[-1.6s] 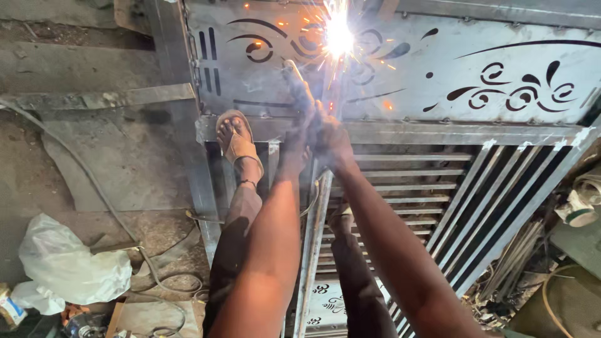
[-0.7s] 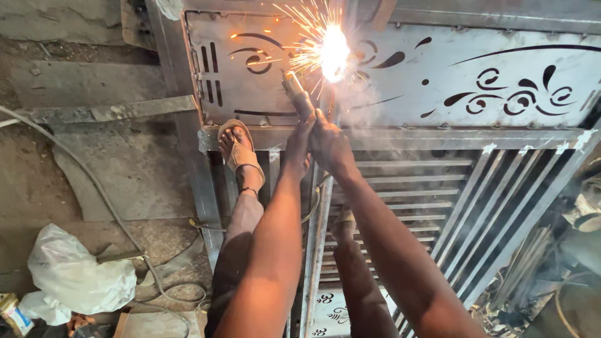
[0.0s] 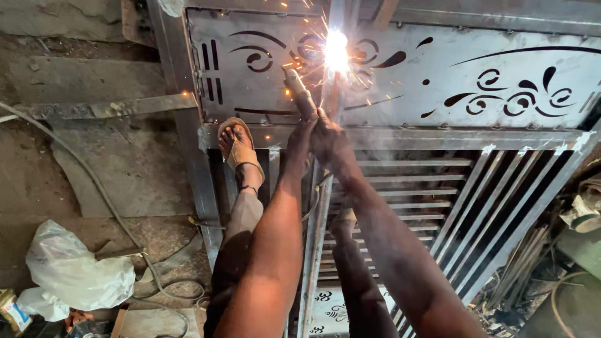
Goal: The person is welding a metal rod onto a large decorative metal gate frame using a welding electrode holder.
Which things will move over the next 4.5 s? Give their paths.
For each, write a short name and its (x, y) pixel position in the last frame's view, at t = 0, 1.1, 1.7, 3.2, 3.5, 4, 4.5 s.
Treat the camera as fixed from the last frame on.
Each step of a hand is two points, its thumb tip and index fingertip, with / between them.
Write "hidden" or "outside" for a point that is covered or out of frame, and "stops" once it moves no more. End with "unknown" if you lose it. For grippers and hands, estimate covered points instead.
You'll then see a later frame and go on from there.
welding electrode holder: (304, 103) (303, 102) (305, 48) (310, 34) stops
left hand: (313, 117)/(315, 116) (315, 120)/(317, 115) (316, 69)/(308, 61) (320, 53)/(319, 51) (320, 58)/(321, 59) (321, 58)/(320, 60) (323, 60)/(319, 50)
right hand: (313, 134)/(313, 115) (319, 129)/(321, 126) (317, 79)/(323, 49) (319, 55)/(327, 38) (321, 55)/(325, 48) stops

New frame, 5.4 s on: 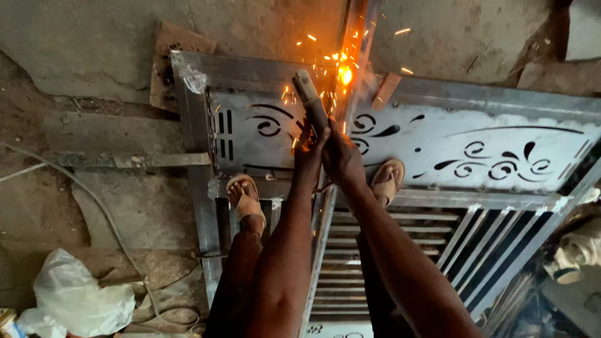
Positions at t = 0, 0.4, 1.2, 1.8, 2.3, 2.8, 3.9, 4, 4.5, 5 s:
welding electrode holder: (315, 108) (333, 56) (329, 57) (330, 57) (331, 56) (331, 57) (333, 60) (333, 57) (333, 152) (326, 264)
left hand: (327, 130)/(313, 116) (340, 73)/(334, 68) (339, 77)/(336, 74) (340, 77)/(337, 70) (341, 78)/(339, 70) (340, 77)/(340, 73) (344, 78)/(338, 72) (346, 77)/(338, 70) (320, 174)/(312, 152) (325, 283)/(325, 259)
right hand: (326, 147)/(334, 120) (341, 89)/(349, 61) (336, 87)/(346, 70) (338, 89)/(345, 69) (338, 92)/(347, 69) (336, 93)/(344, 69) (339, 98)/(351, 68) (339, 90)/(349, 67) (323, 189)/(336, 171) (326, 274)/(308, 262)

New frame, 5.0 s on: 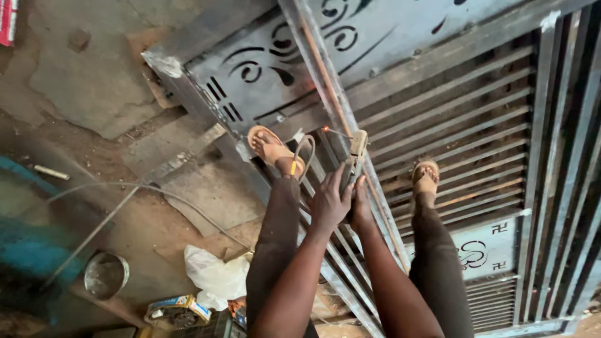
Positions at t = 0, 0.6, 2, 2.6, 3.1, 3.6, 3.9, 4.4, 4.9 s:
welding electrode holder: (353, 167) (434, 230) (371, 154) (366, 152) (367, 154) (363, 154) (360, 148) (334, 165) (340, 168)
left hand: (351, 183)/(342, 161) (431, 249)/(426, 239) (367, 172)/(361, 158) (363, 169)/(352, 162) (353, 173)/(347, 162) (352, 173)/(345, 163) (344, 170)/(342, 161) (339, 179)/(344, 172) (336, 180)/(343, 174)
right hand: (363, 178)/(343, 175) (420, 239)/(428, 234) (363, 162)/(362, 150) (349, 161)/(348, 154) (352, 167)/(358, 150) (349, 167)/(360, 155) (347, 167)/(362, 157) (344, 193)/(348, 173) (342, 190)/(348, 186)

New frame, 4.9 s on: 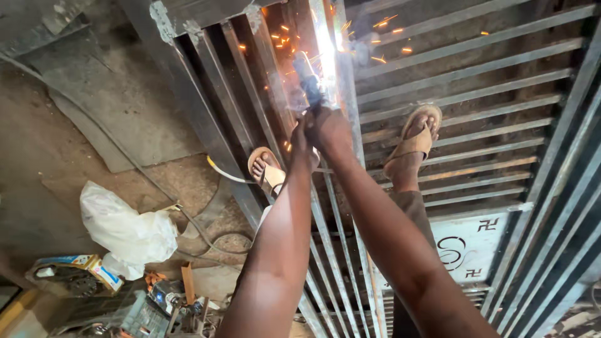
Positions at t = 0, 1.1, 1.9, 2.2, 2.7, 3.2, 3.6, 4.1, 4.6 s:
welding electrode holder: (313, 91) (316, 96) (318, 96) (319, 96) (321, 94) (322, 95) (332, 99) (363, 133) (353, 122)
left hand: (305, 114)/(316, 111) (316, 118)/(325, 111) (320, 110)/(333, 111) (322, 111)/(334, 114) (324, 110)/(333, 120) (325, 111)/(331, 122) (335, 121)/(315, 107) (362, 147)/(357, 129) (354, 136)/(341, 124)
right hand: (308, 113)/(319, 114) (318, 119)/(324, 115) (326, 127)/(332, 113) (326, 125)/(334, 99) (328, 125)/(335, 99) (329, 126)/(338, 93) (334, 135)/(344, 113) (360, 153)/(354, 141) (354, 139)/(346, 129)

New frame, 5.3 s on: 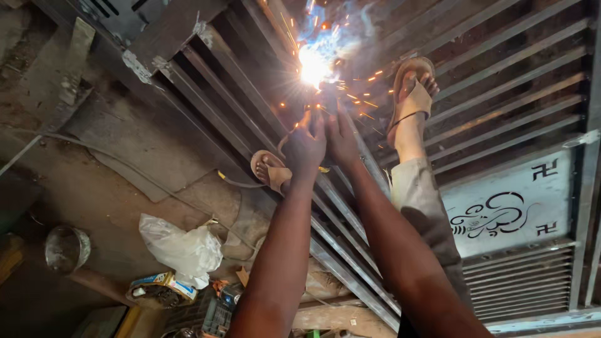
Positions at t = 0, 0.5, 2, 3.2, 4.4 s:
welding electrode holder: (328, 101) (325, 102) (319, 108) (344, 132) (345, 123)
left hand: (320, 117)/(312, 114) (318, 119)/(309, 113) (310, 130)/(310, 126) (355, 144)/(357, 133) (368, 135)/(360, 131)
right hand: (332, 119)/(329, 112) (328, 120)/(328, 112) (324, 129)/(336, 115) (351, 154)/(353, 128) (361, 151)/(358, 127)

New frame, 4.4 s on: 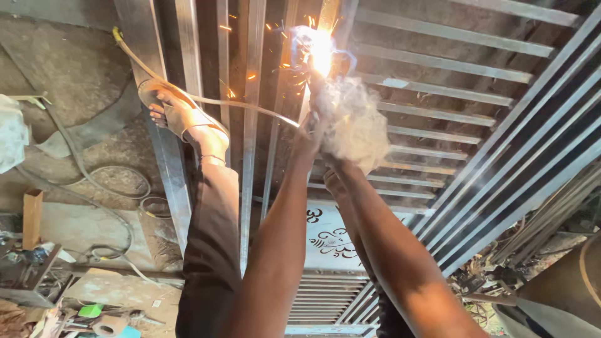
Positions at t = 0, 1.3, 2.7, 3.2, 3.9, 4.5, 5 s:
welding electrode holder: (317, 96) (330, 107) (394, 77) (396, 77) (355, 63) (339, 52) (354, 7)
left hand: (326, 122)/(316, 114) (346, 121)/(322, 107) outside/(8, 113) outside outside unknown
right hand: (320, 131)/(332, 107) (338, 121)/(337, 114) (364, 89)/(395, 102) (378, 77)/(390, 107) (342, 60)/(345, 88) (328, 46)/(321, 79) outside/(336, 21)

